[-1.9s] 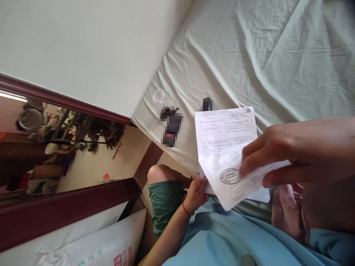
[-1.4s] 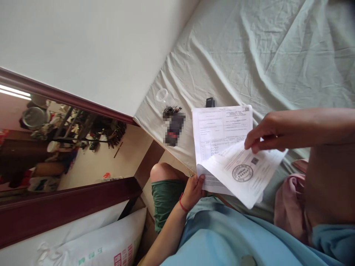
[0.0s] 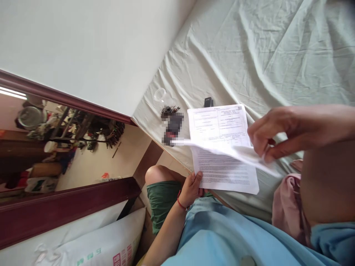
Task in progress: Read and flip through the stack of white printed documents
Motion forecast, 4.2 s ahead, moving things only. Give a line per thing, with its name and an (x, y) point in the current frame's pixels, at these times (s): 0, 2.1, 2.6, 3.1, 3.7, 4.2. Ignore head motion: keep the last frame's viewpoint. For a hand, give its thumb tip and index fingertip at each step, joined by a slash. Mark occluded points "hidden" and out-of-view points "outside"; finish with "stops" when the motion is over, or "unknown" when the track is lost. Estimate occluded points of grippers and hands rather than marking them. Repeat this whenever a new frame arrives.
stack of white printed documents: (222, 149) (226, 165) (227, 166) (223, 150) (223, 150) (228, 155)
right hand: (260, 156)/(267, 162) (311, 219)/(321, 227) (310, 220)/(325, 231) (255, 157)/(252, 161) (235, 103)/(231, 104) (223, 111)/(220, 114)

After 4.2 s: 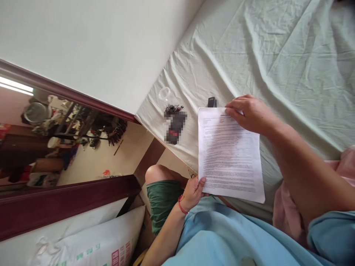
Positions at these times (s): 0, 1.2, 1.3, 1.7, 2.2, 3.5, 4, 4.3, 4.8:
stack of white printed documents: (230, 154) (237, 165) (239, 167) (238, 168) (242, 170) (243, 172) (243, 172) (243, 172) (246, 174)
left hand: (208, 177)/(208, 192) (211, 142)/(208, 151) (212, 143)/(209, 152) (210, 144)/(211, 149) (214, 142)/(213, 149) (213, 146)/(212, 152) stops
right hand: (227, 110)/(223, 113) (234, 115)/(233, 122) (231, 113)/(229, 120) (228, 122)/(224, 126) (226, 123)/(226, 129) (222, 124)/(220, 127) (225, 122)/(223, 125) (221, 123)/(222, 132) (213, 128)/(213, 133)

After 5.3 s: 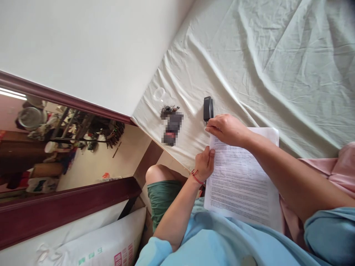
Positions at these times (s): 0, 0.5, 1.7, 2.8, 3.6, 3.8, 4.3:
stack of white printed documents: (244, 176) (239, 174) (239, 174) (234, 165) stops
left hand: (215, 150)/(212, 157) (205, 147)/(211, 144) (205, 128)/(206, 133) (203, 120)/(204, 121) (205, 116)/(211, 108) stops
right hand: (207, 128)/(211, 134) (217, 127)/(218, 134) (217, 126)/(218, 133) (229, 118)/(228, 125) stops

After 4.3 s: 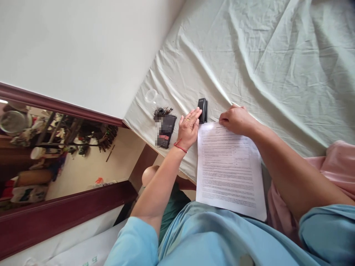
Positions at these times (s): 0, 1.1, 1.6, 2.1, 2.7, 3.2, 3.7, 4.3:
stack of white printed documents: (230, 168) (217, 155) (210, 146) (210, 144) (216, 146) (215, 141) (210, 135) (214, 131)
left hand: (199, 120)/(204, 111) (193, 161)/(192, 172) (188, 160)/(192, 169) (191, 159)/(190, 159) (194, 159)/(194, 160) (193, 160)/(194, 157) (189, 158)/(190, 159) (187, 158)/(190, 160)
right hand: (223, 121)/(223, 127) (223, 110)/(222, 115) (225, 108)/(227, 103) (226, 115)/(229, 112) (230, 110)/(232, 104) (228, 104)/(232, 98) (226, 112)/(233, 111) (235, 102)/(239, 103)

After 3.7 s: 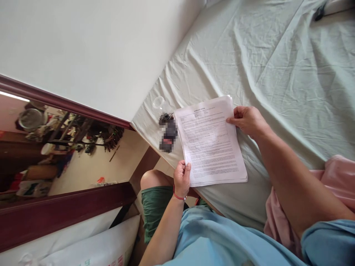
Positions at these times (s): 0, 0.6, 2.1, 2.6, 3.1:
stack of white printed documents: (210, 142) (215, 138) hidden (225, 137) (225, 134)
right hand: (227, 121)/(233, 120) (235, 112)/(239, 112) unknown

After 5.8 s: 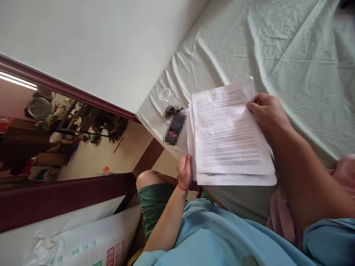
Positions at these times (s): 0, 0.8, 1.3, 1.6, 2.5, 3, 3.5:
stack of white printed documents: (229, 134) (220, 135) (219, 135) (224, 137) stops
right hand: (248, 108)/(249, 106) (242, 113)/(243, 111) (242, 111)/(242, 111) (239, 112)/(243, 112) (239, 114)/(244, 112) unknown

